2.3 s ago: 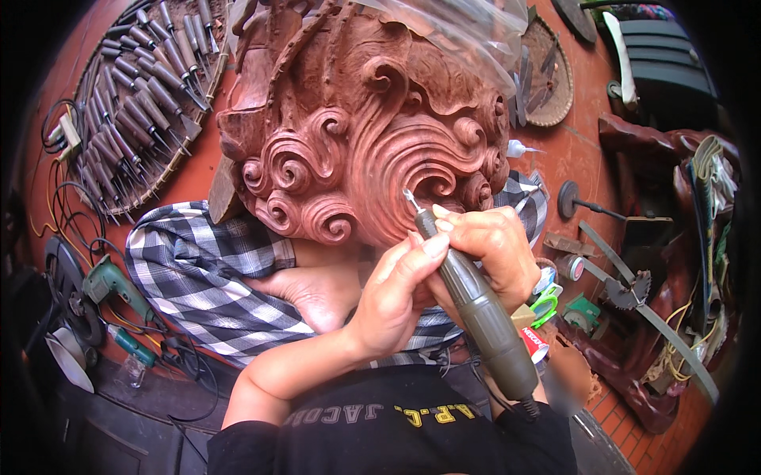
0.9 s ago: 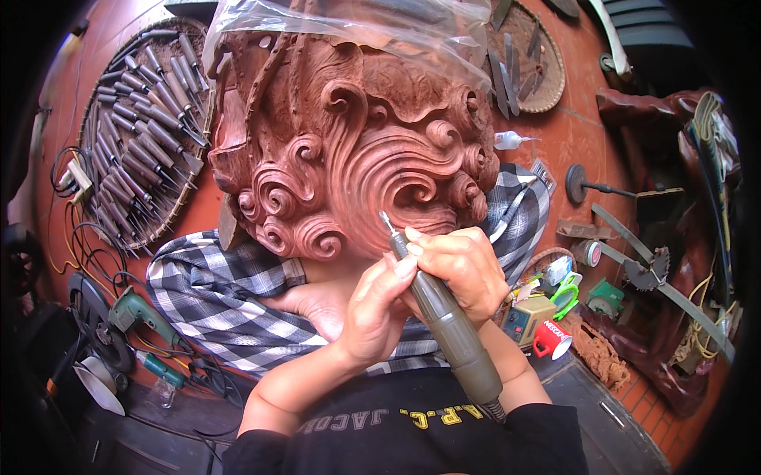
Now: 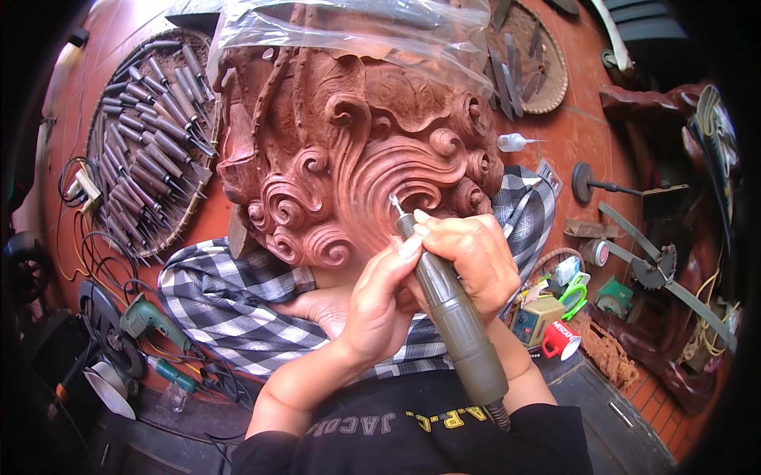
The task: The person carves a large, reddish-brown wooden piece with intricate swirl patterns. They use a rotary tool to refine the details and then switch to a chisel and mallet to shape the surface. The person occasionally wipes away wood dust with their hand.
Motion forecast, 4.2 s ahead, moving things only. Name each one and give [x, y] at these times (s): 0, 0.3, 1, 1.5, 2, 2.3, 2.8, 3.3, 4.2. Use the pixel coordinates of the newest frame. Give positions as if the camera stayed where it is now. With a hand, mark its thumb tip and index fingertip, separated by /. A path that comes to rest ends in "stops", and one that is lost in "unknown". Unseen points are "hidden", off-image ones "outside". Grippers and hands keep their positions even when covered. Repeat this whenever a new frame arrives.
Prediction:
olive-green rotary carving tool: [453, 306] [457, 321] [481, 303] [505, 316] [520, 275] [504, 275] [505, 273] [518, 261] [523, 250]
left hand: [398, 244]/[427, 240] [405, 262]/[435, 254] [443, 245]/[466, 249] [478, 305]/[475, 306] [487, 288]/[479, 299] [460, 279]/[464, 273] [461, 275]/[465, 271] [480, 269]/[475, 273] [488, 256]/[484, 272]
right hand: [410, 261]/[423, 233] [410, 276]/[425, 249] [431, 258]/[457, 231] [447, 293]/[471, 272] [457, 272]/[470, 257] [434, 263]/[455, 253] [436, 261]/[455, 250] [453, 255]/[464, 242] [460, 247]/[469, 237]

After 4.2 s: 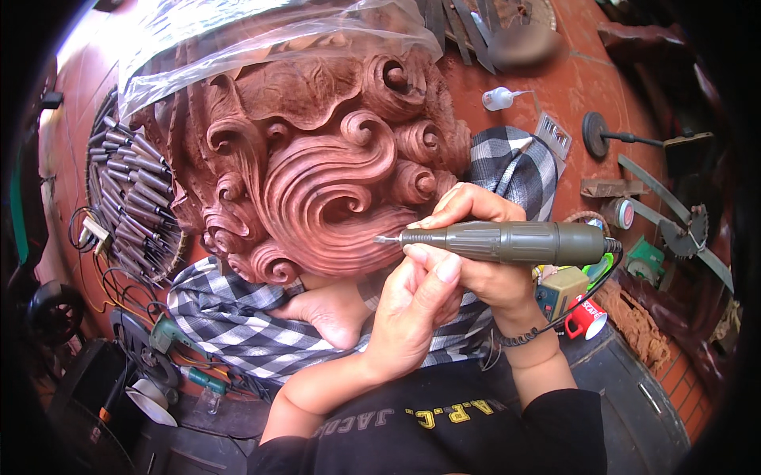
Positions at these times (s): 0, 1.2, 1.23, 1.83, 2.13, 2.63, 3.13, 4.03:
olive-green rotary carving tool: [499, 241] [503, 250] [502, 250] [516, 243] [526, 264] [506, 265] [522, 259] [479, 262]
left hand: [447, 256]/[454, 269] [454, 261]/[454, 276] [453, 261]/[454, 275] [478, 250]/[477, 262] [500, 273]/[499, 278] [476, 267]/[477, 266] [495, 270]/[488, 278] [378, 252]/[431, 249]
right hand: [415, 246]/[429, 231] [424, 251]/[434, 236] [423, 250]/[434, 235] [451, 236]/[462, 227] [467, 253]/[484, 243] [444, 255]/[465, 238] [457, 258]/[475, 236] [412, 266]/[405, 229]

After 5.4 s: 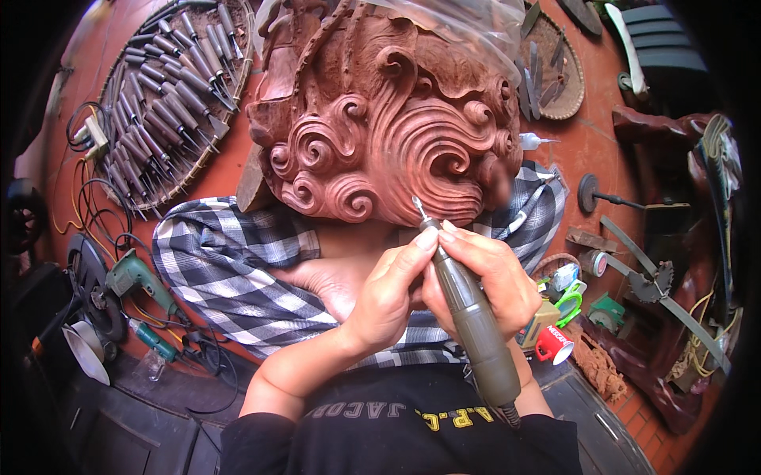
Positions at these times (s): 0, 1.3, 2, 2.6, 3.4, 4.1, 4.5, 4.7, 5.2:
olive-green rotary carving tool: [468, 311] [447, 283] [481, 300] [480, 300] [463, 279] [506, 317] [492, 310] [478, 306] [468, 296]
left hand: [418, 226]/[449, 256] [416, 225]/[443, 228] [453, 256]/[469, 253] [434, 234]/[457, 250] [414, 201]/[446, 211] [452, 300]/[453, 264] [418, 273]/[453, 243] [410, 259]/[438, 228] [399, 250]/[425, 214]
right hand: [431, 264]/[450, 233] [404, 239]/[427, 193] [435, 272]/[452, 228] [440, 264]/[453, 227] [416, 232]/[429, 188] [460, 294]/[485, 262] [442, 280]/[469, 251] [435, 269]/[460, 239] [425, 258]/[448, 225]

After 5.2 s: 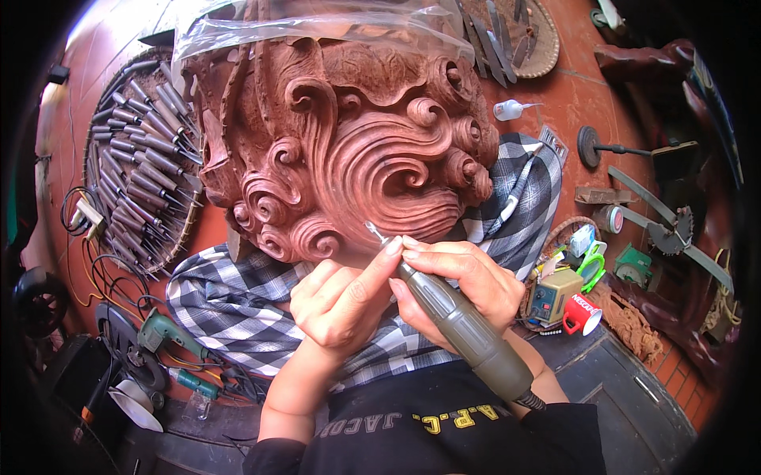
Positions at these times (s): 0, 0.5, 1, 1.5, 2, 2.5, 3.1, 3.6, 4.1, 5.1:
olive-green rotary carving tool: [454, 315] [484, 311] [501, 303] [507, 294] [520, 287] [525, 274] [524, 273] [534, 256] stops
left hand: [382, 273]/[391, 240] [408, 277]/[421, 248] [421, 277]/[436, 247] [425, 270]/[442, 243] [436, 266]/[453, 240] [443, 260]/[459, 232] [439, 262]/[456, 233] [459, 254]/[475, 222] [456, 260]/[478, 224] [453, 257]/[472, 221]
right hand: [404, 283]/[415, 251] [428, 285]/[442, 257] [442, 285]/[458, 255] [446, 278]/[462, 248] [462, 276]/[475, 247] [468, 273]/[480, 242] [470, 267]/[479, 241] [484, 253]/[490, 229] [486, 255]/[492, 232] [481, 259]/[487, 231]

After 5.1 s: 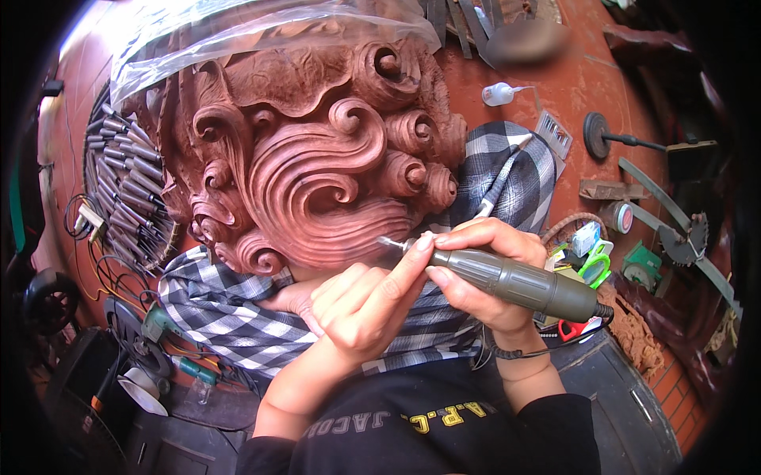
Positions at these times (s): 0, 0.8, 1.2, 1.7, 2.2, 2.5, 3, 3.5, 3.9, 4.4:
olive-green rotary carving tool: [499, 277] [496, 287] [496, 288] [523, 293] [503, 308] [497, 305] [497, 297] [502, 287] stops
left hand: [411, 268]/[423, 234] [410, 271]/[424, 240] [410, 270]/[422, 241] [451, 311]/[454, 287] [439, 260]/[467, 252] [427, 260]/[455, 240] [425, 259]/[454, 234] [429, 250]/[458, 236] stops
right hand: [433, 276]/[440, 245] [432, 282]/[443, 250] [430, 279]/[441, 251] [453, 291]/[465, 260] [416, 278]/[451, 260] [408, 279]/[436, 259] [404, 283]/[437, 252] [410, 289]/[434, 245] [421, 275]/[429, 242] [408, 289]/[430, 245]

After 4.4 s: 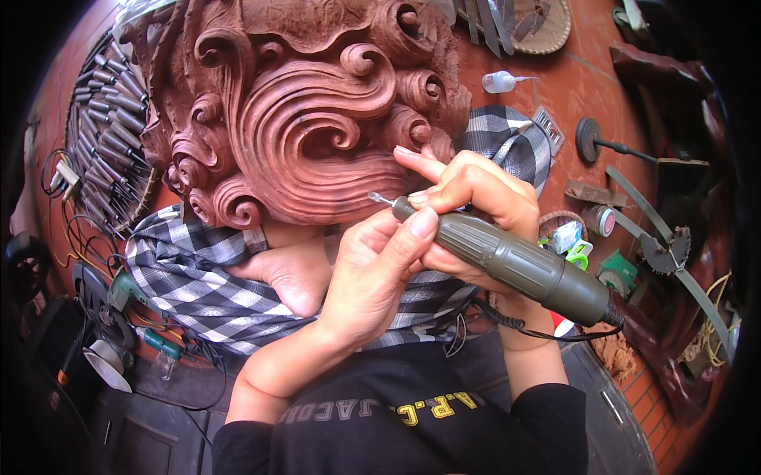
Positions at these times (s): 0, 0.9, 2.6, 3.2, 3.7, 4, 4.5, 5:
olive-green rotary carving tool: [499, 254] [504, 246] [511, 239] [488, 329] [447, 359] [423, 359] [416, 347] [419, 341]
left hand: [426, 211]/[453, 203] [435, 207]/[459, 206] [441, 203]/[463, 209] [476, 307]/[479, 295] [438, 330]/[453, 318] [407, 331]/[426, 320] [411, 328]/[425, 312] [415, 325]/[424, 310]
right hand: [403, 253]/[429, 209] [420, 252]/[437, 205] [436, 228]/[448, 204] [430, 298]/[461, 282] [407, 329]/[430, 306] [395, 322]/[404, 304] [523, 276]/[535, 269] [527, 271]/[533, 263]

